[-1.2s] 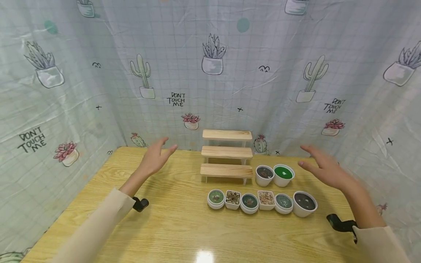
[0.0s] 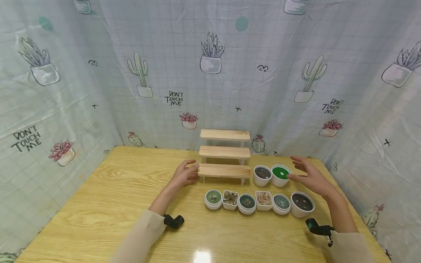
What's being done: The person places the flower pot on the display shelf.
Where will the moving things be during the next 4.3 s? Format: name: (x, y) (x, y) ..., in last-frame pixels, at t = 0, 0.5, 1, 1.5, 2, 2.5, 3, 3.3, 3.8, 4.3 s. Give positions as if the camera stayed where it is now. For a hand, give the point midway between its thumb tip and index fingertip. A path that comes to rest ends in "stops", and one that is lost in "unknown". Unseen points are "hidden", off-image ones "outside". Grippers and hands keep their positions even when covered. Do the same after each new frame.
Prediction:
white pot with bright green filling: (281, 175) (281, 175) (280, 175) (283, 178) (284, 178) (286, 173) (285, 170) (284, 169) (282, 168) (281, 167)
left hand: (195, 163) (198, 165) (200, 169) stops
right hand: (288, 166) (281, 171) (281, 171) (280, 176) (281, 176) (284, 170) (284, 165) (282, 166) (279, 165) (278, 163)

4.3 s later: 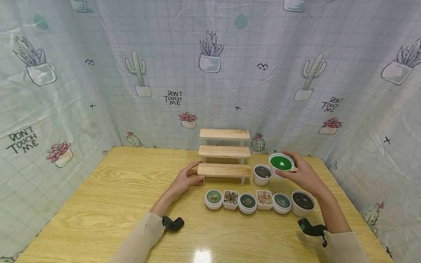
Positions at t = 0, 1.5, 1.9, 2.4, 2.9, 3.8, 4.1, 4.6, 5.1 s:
white pot with bright green filling: (281, 166) (277, 164) (273, 161) (272, 160) (267, 157) (255, 153) (252, 152) (248, 152) (247, 151)
right hand: (278, 162) (274, 160) (270, 157) (270, 156) (265, 152) (252, 148) (250, 148) (246, 147) (244, 146)

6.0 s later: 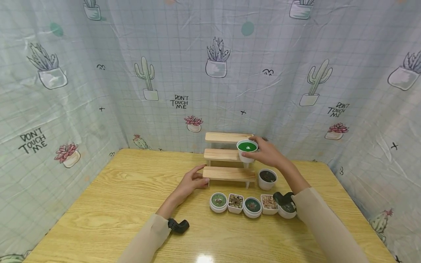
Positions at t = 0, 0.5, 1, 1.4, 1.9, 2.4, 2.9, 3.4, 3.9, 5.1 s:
white pot with bright green filling: (247, 150) (245, 148) (242, 146) (238, 143) (232, 139) (226, 134) (222, 131) (220, 129) (217, 130) (216, 130)
right hand: (245, 146) (243, 144) (239, 142) (235, 139) (229, 134) (223, 128) (219, 126) (218, 125) (215, 125) (215, 127)

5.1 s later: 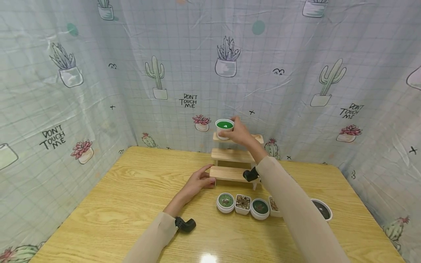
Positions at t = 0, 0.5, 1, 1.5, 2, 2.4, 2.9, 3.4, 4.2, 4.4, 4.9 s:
right hand: (223, 126) (227, 128) (232, 129) (243, 135) (267, 146) (274, 158) (273, 166) (273, 170) (271, 176) (271, 178) (271, 180)

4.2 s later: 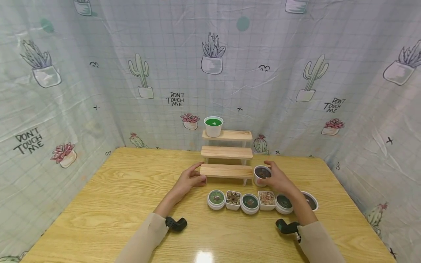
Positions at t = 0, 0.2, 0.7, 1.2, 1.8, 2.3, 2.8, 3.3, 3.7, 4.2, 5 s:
small white pot with dark gray filling: (262, 175) (262, 175) (262, 175) (263, 174) (264, 169) (264, 168) (265, 167) (264, 164) (264, 162) (260, 163) (257, 162)
right hand: (260, 171) (260, 173) (260, 175) (262, 175) (261, 170) (261, 167) (262, 165) (261, 162) (260, 160) (257, 161) (253, 160)

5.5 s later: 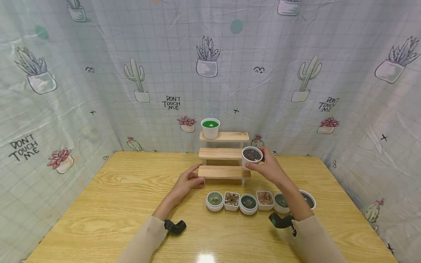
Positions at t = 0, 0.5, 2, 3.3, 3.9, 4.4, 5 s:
small white pot with dark gray filling: (252, 158) (249, 157) (241, 146) (237, 139) (238, 134) (238, 131) (236, 128)
right hand: (249, 157) (246, 156) (239, 144) (234, 138) (236, 132) (236, 128) (234, 126)

